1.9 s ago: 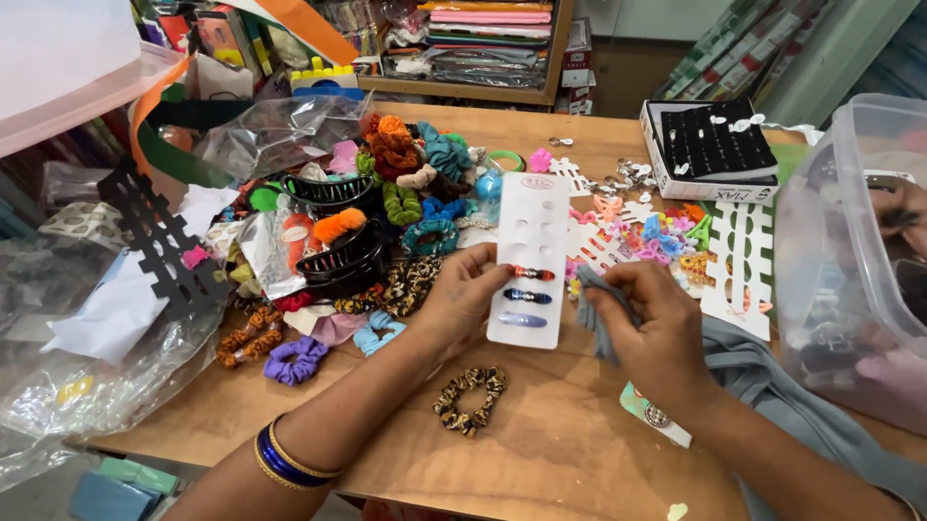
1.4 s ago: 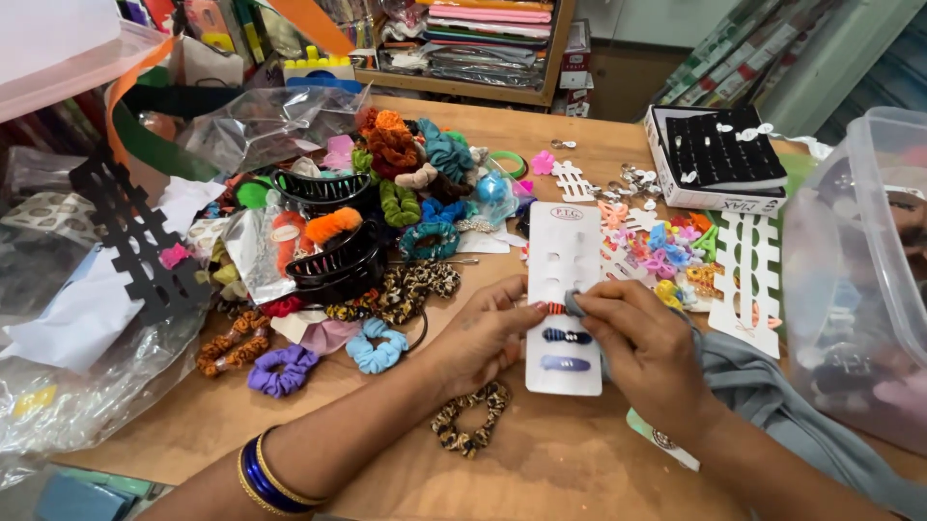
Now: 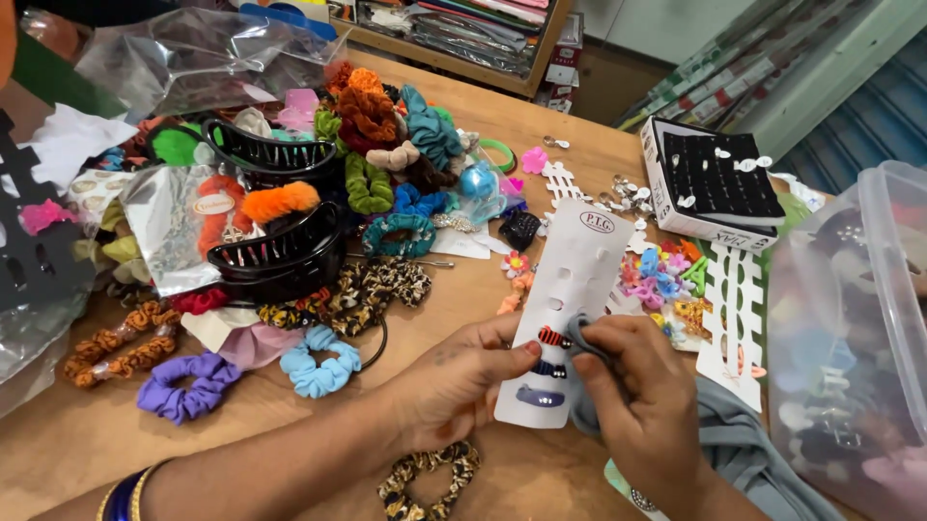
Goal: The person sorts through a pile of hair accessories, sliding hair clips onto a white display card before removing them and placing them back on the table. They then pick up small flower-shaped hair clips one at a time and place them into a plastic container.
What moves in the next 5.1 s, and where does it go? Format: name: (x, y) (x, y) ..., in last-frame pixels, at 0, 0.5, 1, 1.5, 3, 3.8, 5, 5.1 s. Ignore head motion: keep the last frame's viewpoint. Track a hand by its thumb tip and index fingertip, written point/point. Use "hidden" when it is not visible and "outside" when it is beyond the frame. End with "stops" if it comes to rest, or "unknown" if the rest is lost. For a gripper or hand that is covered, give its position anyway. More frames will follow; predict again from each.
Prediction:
white display card with three hair clips: (562, 311) (560, 307) (560, 318) (554, 313) (538, 300) (565, 315) (552, 309) (553, 311)
grey cloth: (739, 441) (723, 433) (732, 436) (710, 424) (736, 446) (732, 432) (730, 437) (731, 440)
left hand: (536, 345)/(562, 336) (533, 344)/(556, 322) (544, 392)/(567, 338) (545, 383)/(563, 329) (523, 359)/(546, 321) (540, 390)/(566, 340) (519, 361)/(543, 305) (520, 364)/(544, 305)
right hand: (582, 360)/(586, 339) (580, 363)/(582, 327) (589, 357)/(595, 340) (564, 390)/(563, 371) (595, 356)/(595, 334) (574, 372)/(559, 343) (556, 375)/(557, 352) (572, 363)/(571, 341)

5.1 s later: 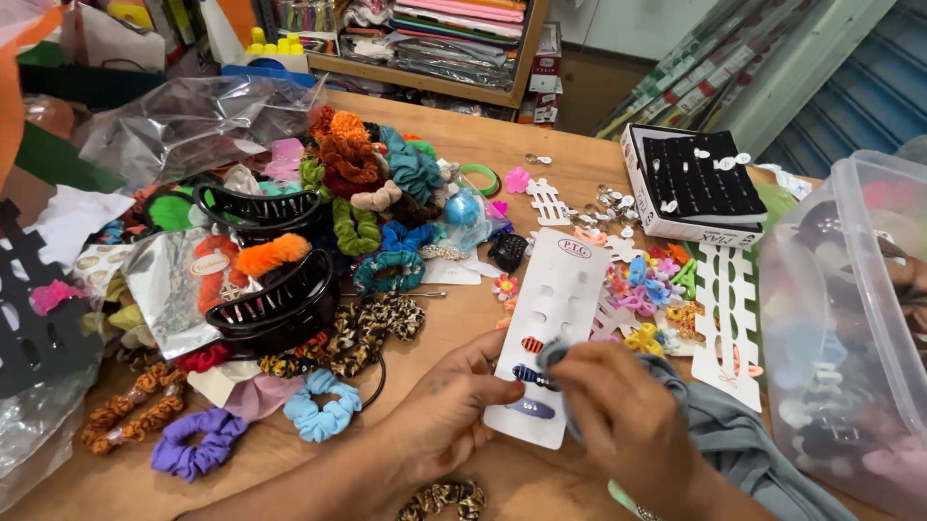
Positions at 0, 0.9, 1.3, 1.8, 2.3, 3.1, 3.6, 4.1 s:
white display card with three hair clips: (547, 333) (546, 326) (529, 314) (552, 313) (551, 287) outside hidden hidden
grey cloth: (739, 441) (745, 445) (721, 444) (756, 465) stops
left hand: (521, 389)/(539, 327) (520, 378)/(540, 338) (508, 364)/(527, 326) (497, 344)/(520, 317) (490, 332)/(506, 303) (530, 358)/(547, 328) (500, 339)/(516, 325) (494, 344)/(503, 335)
right hand: (570, 383)/(566, 363) (580, 379)/(575, 354) (536, 469)/(550, 458) (566, 440)/(575, 378) (602, 407)/(619, 365) outside (710, 370)/(714, 336) (633, 391)/(638, 371)

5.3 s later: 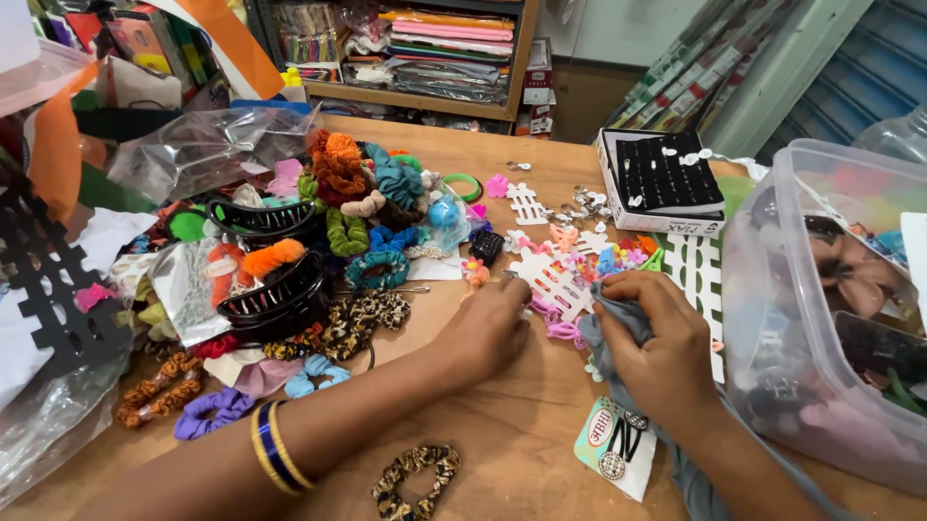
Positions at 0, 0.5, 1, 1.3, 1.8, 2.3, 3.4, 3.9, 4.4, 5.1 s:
grey cloth: (674, 427) (684, 391) (709, 414) (683, 402) (699, 405) (683, 401) (702, 418) (683, 401) (691, 416) (685, 403)
yellow flower hair clip: hidden (515, 338) (517, 334) (516, 354) (528, 350) (523, 354) (527, 360) (516, 351) (525, 371) (513, 371)
left hand: (519, 322)/(523, 302) (507, 336)/(520, 325) (500, 338)/(514, 317) (511, 360)/(523, 336) (519, 368)/(520, 348) (515, 359)/(505, 345) (513, 358)/(520, 348) (513, 355)/(514, 338) (523, 389)/(527, 350) (513, 384)/(520, 354)
right hand: (601, 306)/(615, 293) (533, 352)/(525, 336) (563, 334)/(567, 322) (524, 367)/(523, 337) (554, 344)/(543, 336) (529, 367)/(514, 335) (535, 382)/(544, 341) (530, 362)/(513, 332) (540, 361)/(539, 340) (528, 399)/(522, 364)

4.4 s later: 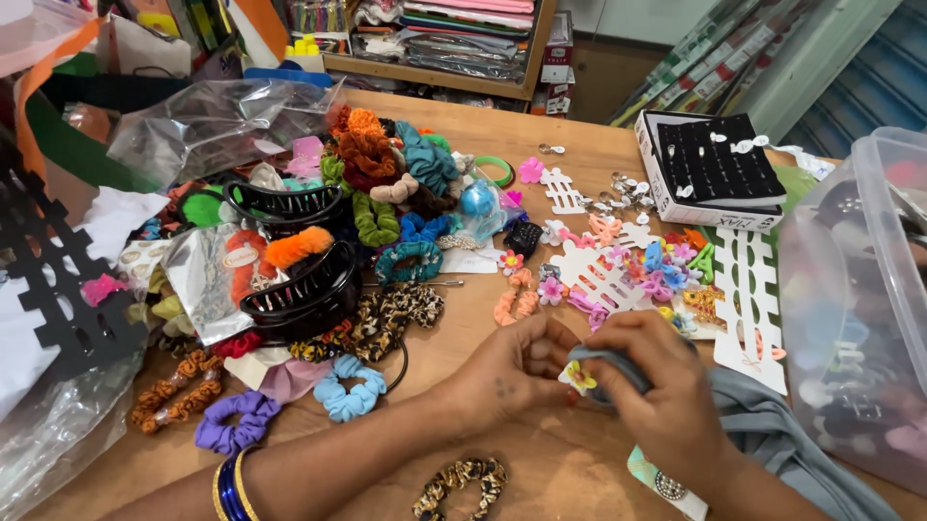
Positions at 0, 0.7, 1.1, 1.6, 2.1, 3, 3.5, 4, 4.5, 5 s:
grey cloth: (753, 427) (744, 412) (755, 414) (777, 430) (787, 429) (759, 420) (750, 411) (761, 417) (753, 453) (765, 432)
yellow flower hair clip: (578, 376) (564, 375) (555, 366) (563, 379) stops
pink flower hair clip: (552, 291) (552, 291) (552, 291) (558, 297) (542, 311) (572, 342) hidden hidden hidden hidden
red and yellow flower hair clip: (510, 262) (510, 262) (510, 262) (510, 262) (510, 262) (510, 262) (510, 262) (510, 270) (547, 278) (552, 296)
left hand: (577, 396)/(581, 353) (564, 389)/(571, 356) (552, 377)/(557, 357) (539, 319)/(554, 290) (537, 316)/(541, 303) (563, 350)/(555, 306) (551, 306)/(550, 294) (503, 282)/(507, 240) (538, 287)/(547, 262) (550, 308)/(561, 277)
right hand: (597, 366)/(597, 344) (583, 407)/(578, 370) (598, 362)/(602, 345) (628, 322)/(629, 316) (631, 324)/(639, 314) (606, 339)/(611, 318) (598, 335)/(596, 319) (623, 322)/(624, 315) (674, 310)/(665, 278) (635, 332)/(617, 308)

